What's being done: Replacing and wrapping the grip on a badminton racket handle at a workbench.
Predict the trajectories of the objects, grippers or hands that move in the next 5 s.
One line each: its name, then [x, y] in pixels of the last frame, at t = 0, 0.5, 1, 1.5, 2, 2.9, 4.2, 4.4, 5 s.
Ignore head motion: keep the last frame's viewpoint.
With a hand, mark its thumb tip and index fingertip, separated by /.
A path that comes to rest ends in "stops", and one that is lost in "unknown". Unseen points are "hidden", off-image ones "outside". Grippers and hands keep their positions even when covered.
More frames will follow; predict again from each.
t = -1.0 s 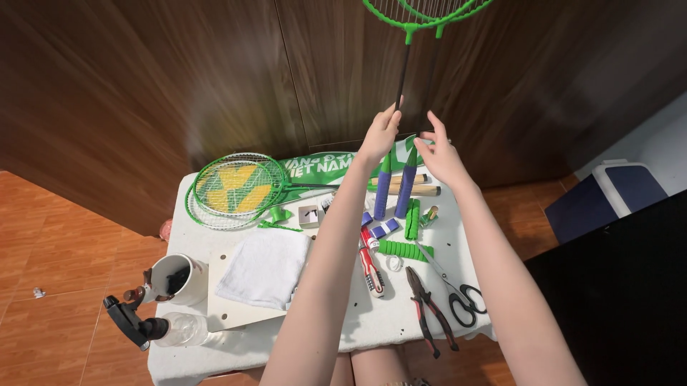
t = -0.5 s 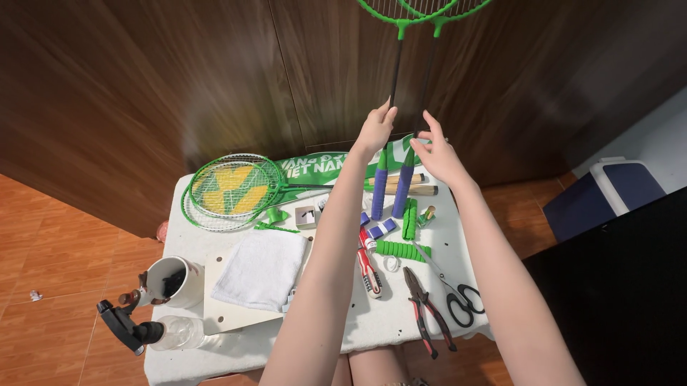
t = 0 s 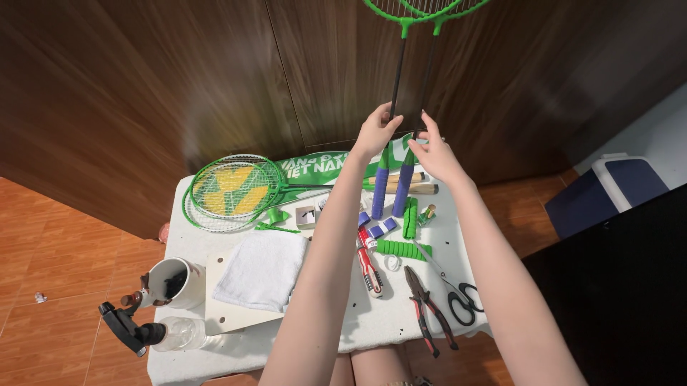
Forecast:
green badminton racket with blue grip: [397, 80] [396, 84] [397, 82] [398, 106] stops
green badminton racket with bare wooden handle: [304, 187] [304, 187] [304, 187] [304, 187] [304, 187] [304, 180] [150, 28] [206, 88] [448, 356]
left hand: [401, 116]/[397, 103] [397, 119]/[401, 109] [396, 119]/[398, 113] [398, 125]/[381, 106] [361, 370]/[370, 373] [341, 368]/[348, 368] [335, 376]/[341, 375] outside outside
right hand: [409, 142]/[425, 111] [412, 143]/[423, 112] [410, 144]/[422, 109] [404, 149]/[424, 116] [372, 160]/[372, 151] [328, 182]/[327, 177] [171, 67]/[177, 45] [199, 109]/[195, 69] [392, 377]/[392, 351]

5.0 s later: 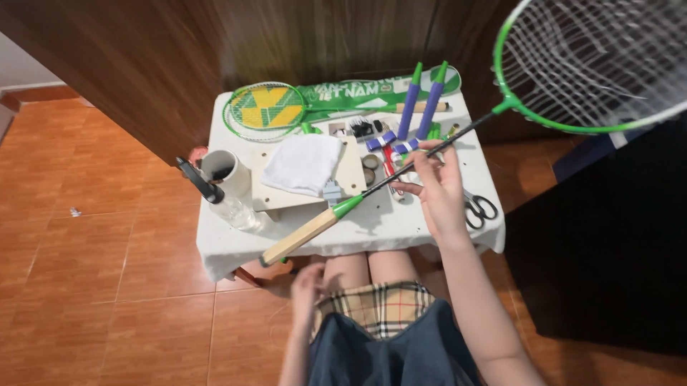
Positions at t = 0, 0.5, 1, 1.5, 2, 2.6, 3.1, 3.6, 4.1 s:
green badminton racket with bare wooden handle: [464, 132] [432, 150] [400, 168] [338, 186] [365, 119] [401, 73] [361, 69] stops
left hand: [312, 270]/[321, 266] [273, 268]/[262, 245] [326, 273]/[323, 269] [291, 289]/[284, 297] [354, 254]/[354, 253] [384, 236]/[373, 212] [375, 177]/[373, 167] [374, 173]/[373, 170] [370, 175]/[375, 174]
right hand: [422, 155]/[422, 145] [396, 178]/[394, 166] [379, 204]/[379, 176] [415, 220]/[408, 208] [377, 230]/[366, 219] [378, 219]/[375, 196] [377, 221]/[377, 195] [381, 218]/[382, 192] [394, 219]/[383, 198]

